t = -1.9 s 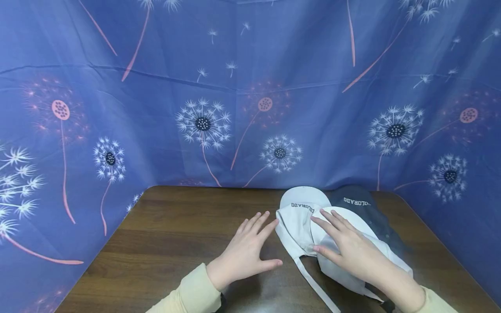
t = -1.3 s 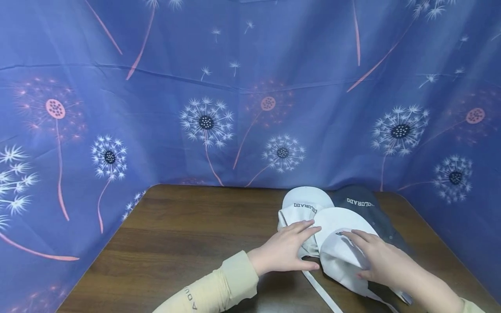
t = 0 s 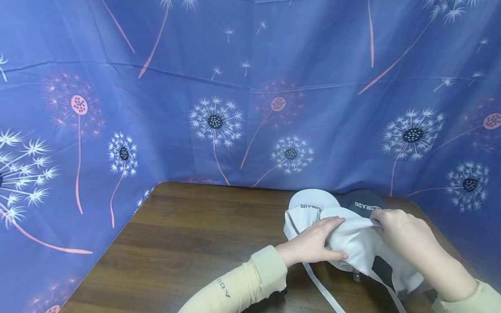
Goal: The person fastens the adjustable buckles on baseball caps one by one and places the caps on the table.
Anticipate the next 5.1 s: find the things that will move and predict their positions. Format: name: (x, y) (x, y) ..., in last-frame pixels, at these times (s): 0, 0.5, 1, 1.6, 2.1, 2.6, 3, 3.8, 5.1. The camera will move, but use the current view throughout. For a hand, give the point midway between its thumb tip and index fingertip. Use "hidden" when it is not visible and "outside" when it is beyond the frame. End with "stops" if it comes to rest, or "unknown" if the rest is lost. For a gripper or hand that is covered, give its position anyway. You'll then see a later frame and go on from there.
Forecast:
white baseball cap: (366, 248) (375, 233) (364, 224) (341, 224) (327, 221) (310, 209) (303, 203) (283, 197) (282, 216)
left hand: (352, 238) (352, 216) (338, 202) (312, 197) (295, 193) (279, 186) (271, 183) (253, 192) (257, 220)
right hand: (381, 229) (381, 206) (372, 195) (346, 192) (330, 191) (327, 190) (335, 195) (324, 208) (323, 212)

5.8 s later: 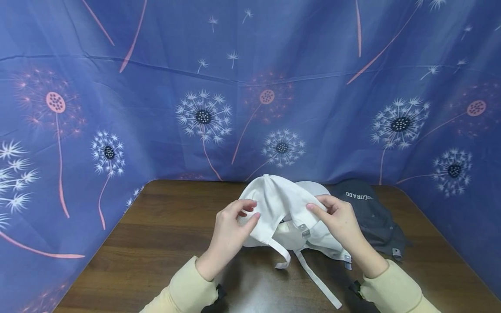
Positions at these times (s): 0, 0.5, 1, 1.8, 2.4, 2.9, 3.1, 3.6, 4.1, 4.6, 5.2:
white baseball cap: (276, 210) (274, 209) (275, 208) (274, 218) (271, 223) (270, 222) (272, 221) (277, 220) (280, 220) stops
left hand: (263, 211) (295, 211) (299, 212) (298, 202) (296, 193) (294, 191) (295, 191) (294, 192) (290, 200) stops
right hand: (315, 206) (313, 205) (312, 206) (316, 207) (306, 213) (300, 213) (301, 212) (308, 207) stops

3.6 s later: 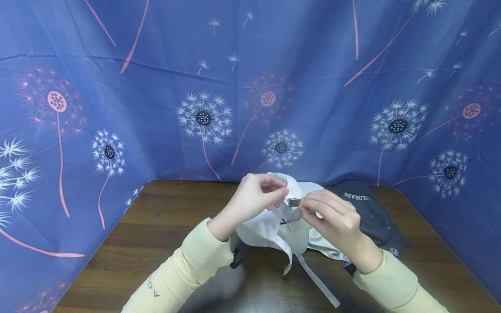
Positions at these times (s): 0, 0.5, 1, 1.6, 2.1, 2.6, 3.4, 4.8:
right hand: (308, 206) (308, 204) (306, 206) (308, 204) (300, 205) (300, 209) (297, 204) (297, 194)

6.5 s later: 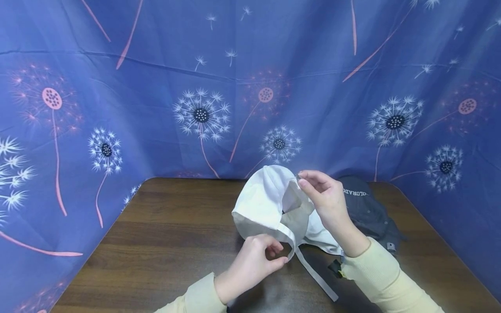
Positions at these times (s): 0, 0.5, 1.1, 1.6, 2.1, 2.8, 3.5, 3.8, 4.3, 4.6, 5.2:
left hand: (289, 258) (298, 257) (301, 256) (299, 260) (302, 265) (300, 258) (287, 231) (284, 217) (280, 200) (276, 193) (273, 178)

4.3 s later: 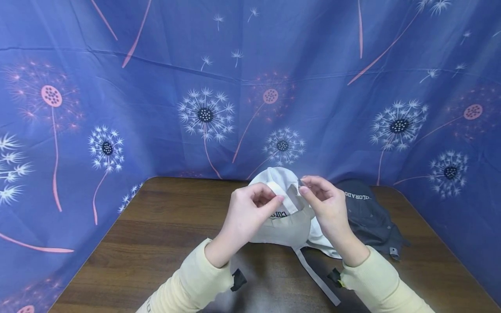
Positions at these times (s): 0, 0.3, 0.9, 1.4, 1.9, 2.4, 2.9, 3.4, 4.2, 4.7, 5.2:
left hand: (285, 202) (282, 194) (279, 180) (279, 178) (280, 179) (280, 180) (281, 179) (282, 181) (290, 182) (291, 188) (293, 190)

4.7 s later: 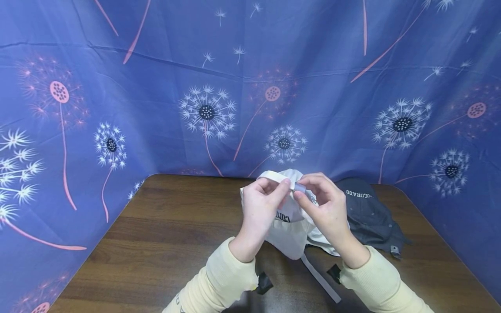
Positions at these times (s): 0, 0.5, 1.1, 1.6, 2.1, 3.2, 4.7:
white baseball cap: (285, 214) (287, 216) (287, 217) (287, 217) (284, 217) (279, 214) (275, 212)
left hand: (293, 187) (295, 189) (292, 189) (295, 194) (287, 179) (294, 179) (291, 166)
right hand: (301, 189) (301, 189) (301, 189) (301, 188) (305, 186) (302, 181) (293, 163)

